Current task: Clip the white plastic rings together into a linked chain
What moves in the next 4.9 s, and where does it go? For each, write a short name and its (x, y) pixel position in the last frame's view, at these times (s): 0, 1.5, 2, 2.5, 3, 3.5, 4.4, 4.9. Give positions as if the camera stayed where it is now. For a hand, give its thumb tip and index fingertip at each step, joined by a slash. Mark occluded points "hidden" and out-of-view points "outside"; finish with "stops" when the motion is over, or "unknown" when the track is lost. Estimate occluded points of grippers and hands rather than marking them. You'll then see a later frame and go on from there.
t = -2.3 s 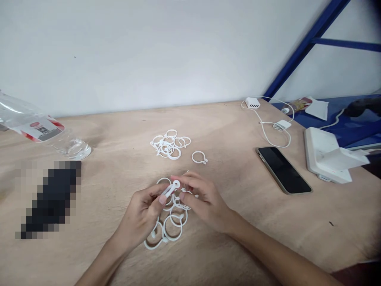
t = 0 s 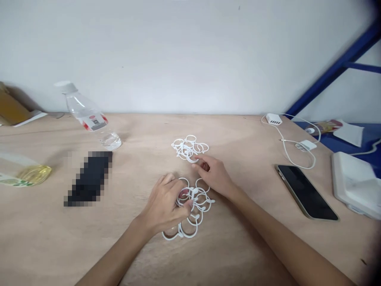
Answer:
white plastic ring: (192, 157) (190, 181) (185, 190) (184, 196) (179, 198) hidden hidden hidden
white plastic ring: hidden (198, 155) (198, 155) (198, 155) (189, 154) (189, 178) (189, 190) (189, 202)
left hand: (193, 197)/(185, 199) (193, 186)/(190, 193) (194, 193)/(179, 202) (195, 195)/(180, 206) (192, 195)/(191, 180) (185, 179)/(190, 185) (194, 193)/(189, 202) (195, 202)/(193, 184)
right hand: (195, 165)/(192, 159) (195, 184)/(186, 188) (200, 177)/(188, 184) (198, 180)/(192, 192) (186, 153)/(183, 155) (193, 171)/(188, 178) (188, 182)/(187, 191) (192, 162)/(190, 162)

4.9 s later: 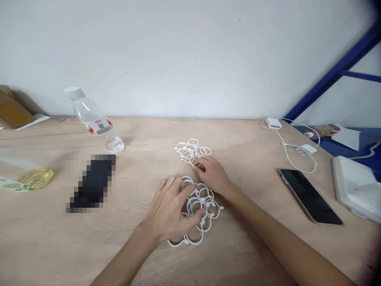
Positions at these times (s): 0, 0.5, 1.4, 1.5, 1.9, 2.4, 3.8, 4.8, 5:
white plastic ring: (196, 162) (186, 179) (192, 192) (192, 192) (188, 197) (186, 188) hidden hidden hidden
white plastic ring: hidden hidden (193, 158) (193, 158) (193, 158) (186, 159) (188, 185) (181, 189) hidden
white plastic ring: hidden hidden hidden hidden hidden hidden hidden (186, 156) (193, 168)
left hand: (200, 207)/(197, 188) (187, 178)/(196, 188) (190, 187)/(190, 199) (190, 186)/(189, 204) (193, 193)/(188, 205) (184, 196)/(189, 193) (181, 182)/(179, 199) (183, 186)/(185, 182) (177, 176)/(180, 171)
right hand: (195, 166)/(193, 166) (190, 195)/(184, 199) (196, 182)/(192, 190) (197, 183)/(192, 191) (194, 186)/(196, 195) (187, 167)/(184, 164) (191, 182)/(184, 192) (191, 158)/(189, 160) (195, 162)/(193, 165)

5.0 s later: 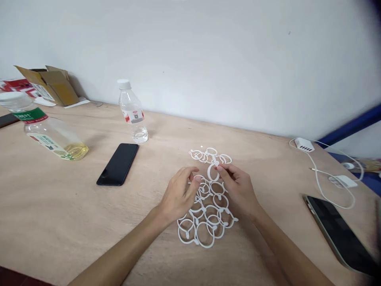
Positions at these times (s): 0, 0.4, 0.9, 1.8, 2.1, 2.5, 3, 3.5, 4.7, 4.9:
white plastic ring: (213, 172) (203, 186) (199, 192) (197, 190) hidden hidden hidden hidden hidden hidden
white plastic ring: hidden hidden hidden (194, 154) (197, 158) (205, 179) (195, 185) (202, 197) hidden hidden
white plastic ring: hidden hidden hidden hidden hidden (203, 157) (203, 157) (203, 157) (203, 182) (204, 184)
left hand: (198, 176)/(200, 172) (203, 178)/(204, 198) (206, 190)/(210, 196) (205, 186)/(204, 182) (190, 168)/(191, 163) (207, 178)/(204, 181) (205, 184)/(200, 186) (211, 205)/(209, 186) (198, 169)/(199, 183) unknown
right hand: (217, 166)/(213, 169) (208, 184)/(202, 182) (211, 186)/(202, 191) (195, 157)/(192, 158) (198, 164)/(197, 166) (202, 189)/(202, 192) (207, 180)/(203, 185) (209, 160)/(204, 156) (211, 184)/(206, 189) (210, 183)/(203, 190)

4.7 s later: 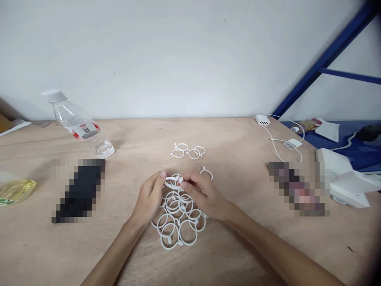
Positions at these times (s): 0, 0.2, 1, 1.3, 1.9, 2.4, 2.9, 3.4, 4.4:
white plastic ring: (173, 183) (173, 186) (173, 189) (175, 192) hidden hidden hidden hidden hidden
white plastic ring: (182, 148) (182, 148) (182, 148) (182, 148) (171, 165) (169, 168) (164, 164) (166, 186) (165, 183)
white plastic ring: (178, 153) (178, 153) (178, 153) (176, 154) (163, 169) (165, 169) (158, 163) stops
right hand: (181, 182)/(179, 189) (180, 182)/(176, 191) (178, 182)/(177, 196) (179, 161)/(176, 161) (174, 163)/(173, 170) (169, 167)/(170, 175) (165, 163)/(165, 172) (176, 173)/(171, 178) (165, 174)/(165, 182)

